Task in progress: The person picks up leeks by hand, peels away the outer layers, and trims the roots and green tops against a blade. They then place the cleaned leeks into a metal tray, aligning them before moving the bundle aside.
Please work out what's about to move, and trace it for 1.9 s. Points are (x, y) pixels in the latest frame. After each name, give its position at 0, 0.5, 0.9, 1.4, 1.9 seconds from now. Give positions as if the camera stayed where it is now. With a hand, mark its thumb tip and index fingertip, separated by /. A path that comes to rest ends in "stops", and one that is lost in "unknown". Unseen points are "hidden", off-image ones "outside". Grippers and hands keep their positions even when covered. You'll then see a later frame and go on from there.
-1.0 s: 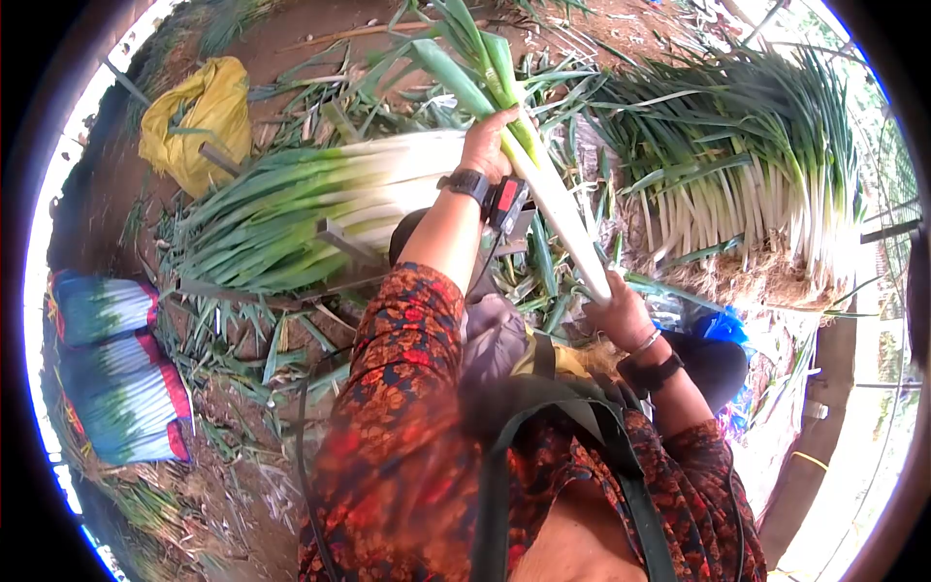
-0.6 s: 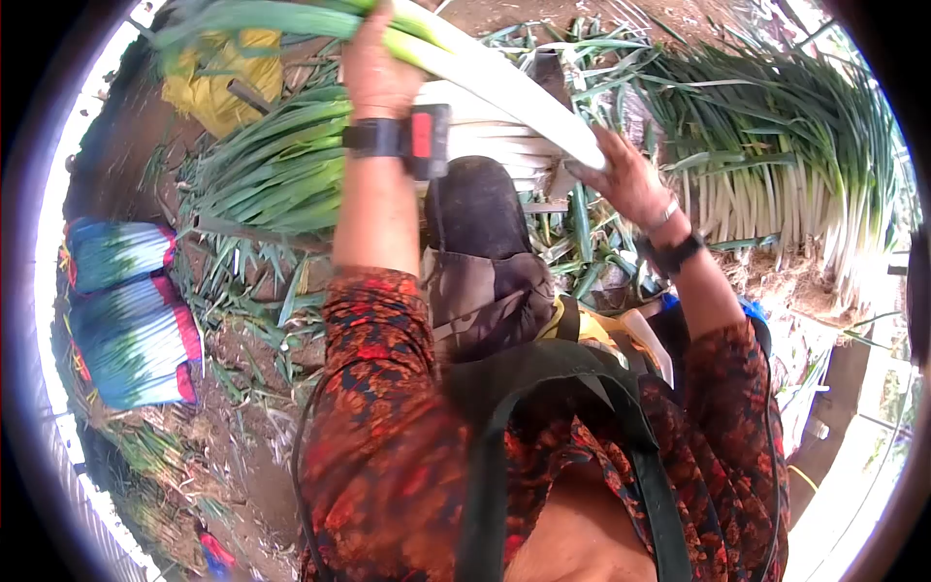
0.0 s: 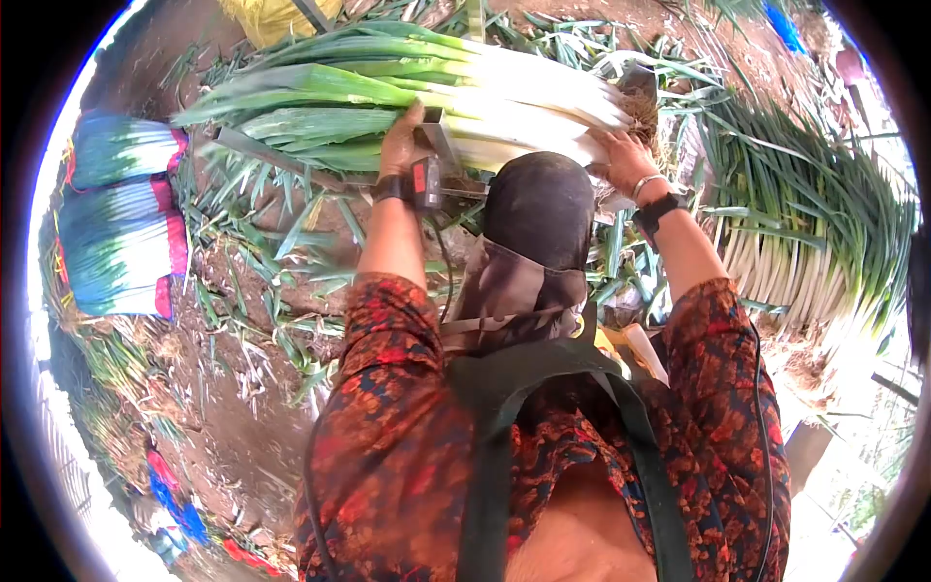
handful of peeled leeks: (441, 102) (423, 106) (412, 101) stops
left hand: (417, 99)/(432, 99) (420, 107)/(427, 110) (374, 120)/(369, 133) (326, 124)/(318, 126) (340, 106)/(333, 108)
right hand: (589, 168)/(592, 130) (564, 118)/(592, 93) stops

